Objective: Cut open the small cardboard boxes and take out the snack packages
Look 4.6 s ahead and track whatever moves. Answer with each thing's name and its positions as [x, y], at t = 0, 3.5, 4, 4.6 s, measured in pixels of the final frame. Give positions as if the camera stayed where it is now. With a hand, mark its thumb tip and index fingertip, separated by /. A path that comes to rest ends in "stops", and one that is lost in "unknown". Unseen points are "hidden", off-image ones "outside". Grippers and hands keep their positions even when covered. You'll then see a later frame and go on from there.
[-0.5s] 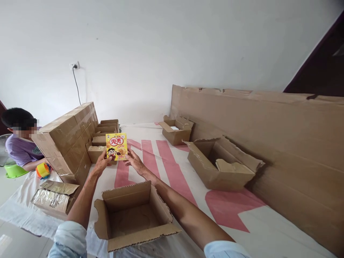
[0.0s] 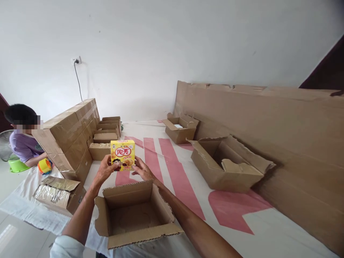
yellow snack box: [123, 156] [108, 155] [108, 155] hidden
open empty cardboard box: [135, 215] [144, 219] [122, 191] [100, 154]
left hand: [121, 162]/[117, 158] [150, 242]/[146, 216] [116, 216]/[124, 205] [102, 167]/[108, 159]

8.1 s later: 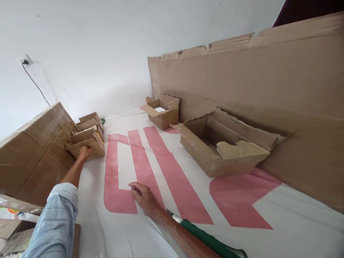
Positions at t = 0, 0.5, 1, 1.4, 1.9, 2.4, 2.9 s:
open empty cardboard box: hidden [87, 146] [89, 153] stops
small taped cardboard box with print: [24, 245] [24, 245] [24, 245] [24, 245] outside [88, 256] outside
green utility knife: [207, 239] [207, 239] [207, 239] [207, 239] [207, 239] [207, 239] [197, 231]
right hand: [130, 190]/[126, 188] [130, 192]/[127, 190] [134, 197]/[131, 191] [134, 203]/[132, 196] [132, 207]/[132, 200] [192, 232]/[192, 215] [192, 236]/[193, 229]

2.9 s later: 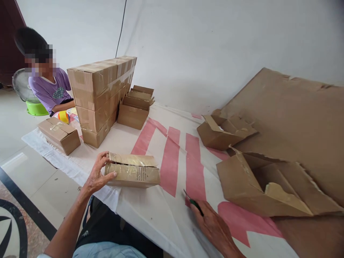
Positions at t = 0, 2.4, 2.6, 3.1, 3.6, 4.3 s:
small taped cardboard box with print: [132, 171] [111, 166] [114, 162] [117, 158] [111, 157] [115, 161]
green utility knife: [196, 206] [145, 159] [145, 155] [161, 149] [165, 157] [163, 161]
left hand: [116, 173]/[114, 164] [106, 166]/[107, 156] [102, 160]/[104, 153] [99, 152]/[95, 148] [94, 150]/[87, 147] [94, 153]/[89, 148]
right hand: [192, 205]/[190, 204] [136, 155]/[142, 159] [138, 150]/[143, 158] [160, 147]/[157, 153] [167, 159]/[159, 158] [164, 163]/[157, 160]

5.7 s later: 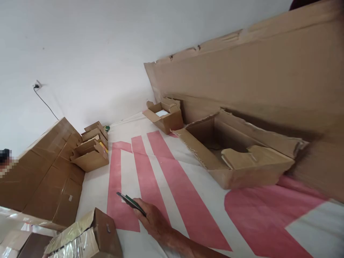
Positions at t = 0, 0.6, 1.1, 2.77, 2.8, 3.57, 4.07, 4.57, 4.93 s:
small taped cardboard box with print: hidden hidden [84, 248] [89, 249] [89, 249] outside outside outside outside
green utility knife: [133, 204] [134, 202] [132, 206] [136, 210] [136, 210] outside outside [110, 231] outside
right hand: [133, 207]/[131, 210] [134, 207]/[134, 211] [134, 210]/[131, 210] [137, 215]/[135, 208] [137, 215]/[136, 209] [115, 246]/[129, 243] [118, 247]/[131, 244] [109, 242]/[120, 229] outside

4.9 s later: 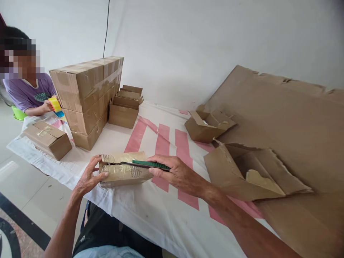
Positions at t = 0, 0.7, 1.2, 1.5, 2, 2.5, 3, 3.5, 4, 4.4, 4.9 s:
small taped cardboard box with print: [125, 170] [125, 171] [126, 172] [129, 171] [136, 169] [137, 168] [142, 168] [141, 169] [142, 170] stops
green utility knife: [149, 165] [131, 161] [126, 156] [140, 155] [156, 155] [172, 173] [185, 188] [211, 202] stops
left hand: [108, 172]/[107, 161] [109, 172]/[108, 159] [111, 172]/[108, 158] [111, 171]/[109, 157] [113, 170]/[111, 159] [112, 168]/[112, 156] [115, 173]/[115, 154] [116, 184]/[113, 146] [120, 169]/[115, 146] [104, 156]/[108, 142] [116, 178]/[111, 151]
right hand: [150, 167]/[143, 167] [136, 162]/[125, 160] [129, 157]/[128, 160] unknown

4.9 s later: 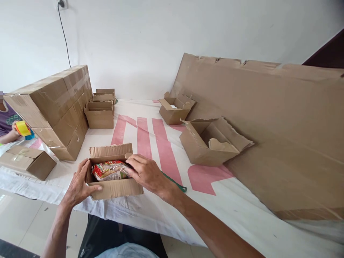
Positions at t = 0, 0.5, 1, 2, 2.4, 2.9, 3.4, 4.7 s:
small taped cardboard box with print: [114, 173] [112, 173] [114, 181] [120, 204] stops
red and clear rice cracker bag: [111, 171] [108, 169] [112, 161] [111, 151] [112, 148] [108, 139] [107, 132] [106, 129]
left hand: [101, 185]/[92, 160] [103, 184]/[91, 159] [102, 184]/[91, 159] [92, 168]/[101, 160] [97, 168]/[105, 161] [100, 157]/[99, 144] [101, 153]/[99, 149] [99, 142]/[97, 140]
right hand: [128, 166]/[125, 166] [124, 164]/[125, 170] [127, 149]/[127, 156] [129, 133]/[124, 132] [128, 132]/[128, 123] [121, 131]/[118, 126] [116, 126]/[113, 124] [114, 127]/[113, 127]

